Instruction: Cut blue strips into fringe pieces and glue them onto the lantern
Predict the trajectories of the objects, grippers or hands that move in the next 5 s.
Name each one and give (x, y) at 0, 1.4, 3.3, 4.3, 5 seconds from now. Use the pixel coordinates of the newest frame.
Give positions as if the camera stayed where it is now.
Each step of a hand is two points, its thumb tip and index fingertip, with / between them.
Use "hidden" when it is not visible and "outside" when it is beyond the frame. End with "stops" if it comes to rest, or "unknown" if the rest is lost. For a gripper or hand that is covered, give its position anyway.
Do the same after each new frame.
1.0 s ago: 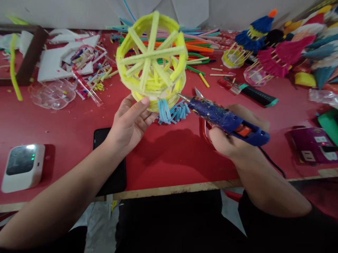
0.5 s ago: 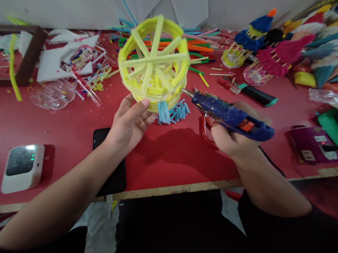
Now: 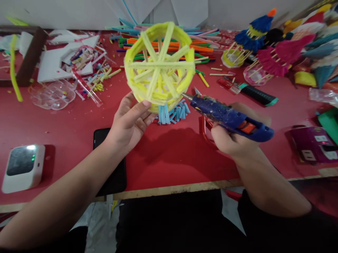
blue hot glue gun: (229, 118) (223, 123) (227, 123) (228, 121) (230, 120)
right hand: (218, 124)/(217, 124) (214, 124)/(218, 133) (217, 126)/(221, 130) (216, 125)/(215, 124) (218, 126)/(223, 129)

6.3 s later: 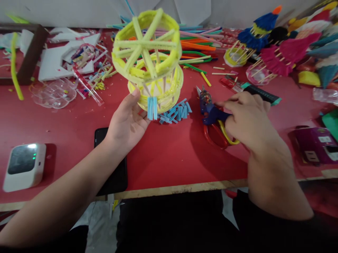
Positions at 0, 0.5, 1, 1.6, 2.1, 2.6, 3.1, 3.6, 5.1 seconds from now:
yellow pipe-cleaner lantern frame: (151, 63) (150, 63) (151, 63) (157, 65) (175, 75) (180, 77) (182, 78) (180, 76) (184, 82)
short blue fringe piece: hidden hidden (187, 113) (193, 117) (194, 115) (195, 118) (196, 119) (198, 117) (191, 122)
left hand: (134, 91)/(142, 86) (143, 90)/(140, 95) (149, 94)/(147, 82) (158, 99)/(149, 85) (168, 112)/(149, 90) (172, 114)/(153, 91) (173, 116)/(155, 91) (172, 115)/(153, 91) (173, 119)/(154, 90)
right hand: (228, 117)/(215, 107) (187, 116)/(179, 114) (193, 114)/(184, 116) (190, 120)/(185, 120) (184, 125)/(190, 124) (181, 130)/(192, 126) (184, 126)/(194, 128) (186, 124)/(191, 124) (186, 124)/(188, 128)

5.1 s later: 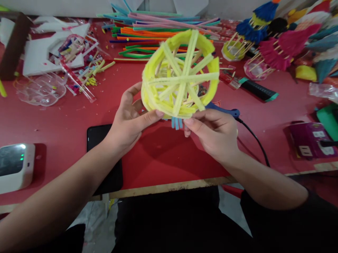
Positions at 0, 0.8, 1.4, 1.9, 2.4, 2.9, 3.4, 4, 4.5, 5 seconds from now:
yellow pipe-cleaner lantern frame: (178, 76) (180, 79) (181, 76) (181, 76) (181, 77) (182, 77) (180, 74) (140, 57) (152, 58) (150, 58)
short blue fringe piece: (186, 119) (186, 122) (185, 120) (186, 120) (185, 120) (185, 121) (185, 119) (166, 94) (171, 102) (171, 101)
left hand: (167, 116)/(147, 86) (170, 118)/(150, 88) (168, 116)/(149, 88) (168, 114)/(150, 88) (168, 115)/(150, 88) (169, 116)/(152, 89) (169, 112)/(150, 88) (145, 86)/(137, 78) (148, 88)/(144, 85) (148, 87)/(145, 85)
right hand: (181, 121)/(183, 125) (181, 120)/(187, 129) (181, 121)/(187, 127) (181, 119)/(189, 128) (181, 121)/(186, 129) (182, 120)/(187, 128) (181, 122)/(184, 128) (183, 119)/(174, 117) (184, 117)/(177, 118) (185, 117)/(180, 118)

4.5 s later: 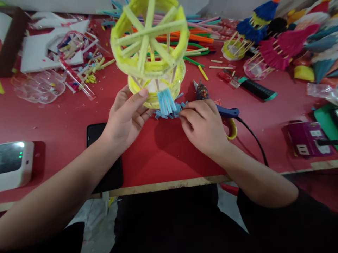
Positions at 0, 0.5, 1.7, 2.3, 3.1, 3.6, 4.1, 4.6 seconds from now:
yellow pipe-cleaner lantern frame: (153, 55) (151, 55) (180, 71) (181, 72) stops
short blue fringe piece: (182, 108) (182, 111) (185, 118) stops
left hand: (149, 85)/(145, 82) (149, 85)/(146, 83) (167, 107)/(149, 86) stops
right hand: (185, 115)/(178, 117) (185, 116)/(181, 116) (182, 119)/(184, 121) (180, 119)/(186, 124) (184, 119)/(190, 127) (182, 119)/(189, 125) (183, 119)/(189, 125) (182, 119)/(182, 123)

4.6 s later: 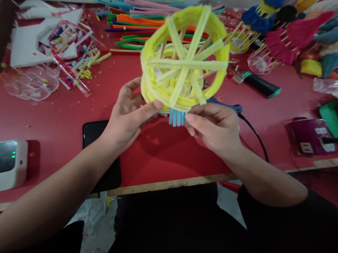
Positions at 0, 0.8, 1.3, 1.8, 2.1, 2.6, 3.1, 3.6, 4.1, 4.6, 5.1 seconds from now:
yellow pipe-cleaner lantern frame: (182, 63) (184, 66) (187, 67) (187, 67) (187, 66) (184, 61) (168, 59) stops
short blue fringe piece: (186, 117) (187, 118) (188, 119) (189, 118) (189, 118) (189, 116) (192, 104) hidden hidden hidden hidden
left hand: (165, 105)/(148, 82) (167, 109)/(149, 83) (169, 111)/(149, 83) (170, 111)/(150, 83) (169, 109)/(151, 84) (169, 106)/(150, 84) (165, 101)/(149, 79) (163, 100)/(150, 83) (165, 100)/(150, 84) stops
right hand: (182, 117)/(182, 121) (176, 120)/(181, 132) (169, 125)/(180, 137) (169, 126)/(180, 134) (170, 127)/(179, 133) (180, 117)/(182, 132) (191, 116)/(188, 114) (177, 131)/(179, 106) (177, 129)/(175, 107) (178, 129)/(176, 108) (182, 130)/(180, 107)

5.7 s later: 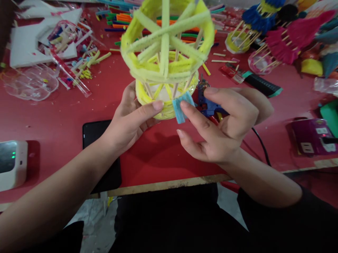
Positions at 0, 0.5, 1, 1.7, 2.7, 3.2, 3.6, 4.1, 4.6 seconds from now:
yellow pipe-cleaner lantern frame: (167, 58) (162, 57) (169, 60) (176, 61) (179, 62) (177, 59) (176, 60) (176, 60) (150, 48)
short blue fringe piece: hidden (191, 101) (193, 112) hidden hidden hidden hidden hidden (172, 96)
left hand: (167, 102)/(150, 83) (165, 102)/(149, 84) (167, 108)/(152, 74) (168, 110)/(153, 77) (168, 113)/(153, 81) (170, 110)/(151, 80) (169, 109)/(152, 78) (169, 110)/(151, 83) (148, 85)/(141, 85)
right hand: (176, 133)/(175, 104) (192, 125)/(194, 97) (193, 113)/(187, 120) (190, 116)/(188, 121) (190, 117)/(193, 117) (183, 126)/(184, 117) (183, 126)/(183, 113) (180, 128)/(181, 121) (182, 126)/(191, 124)

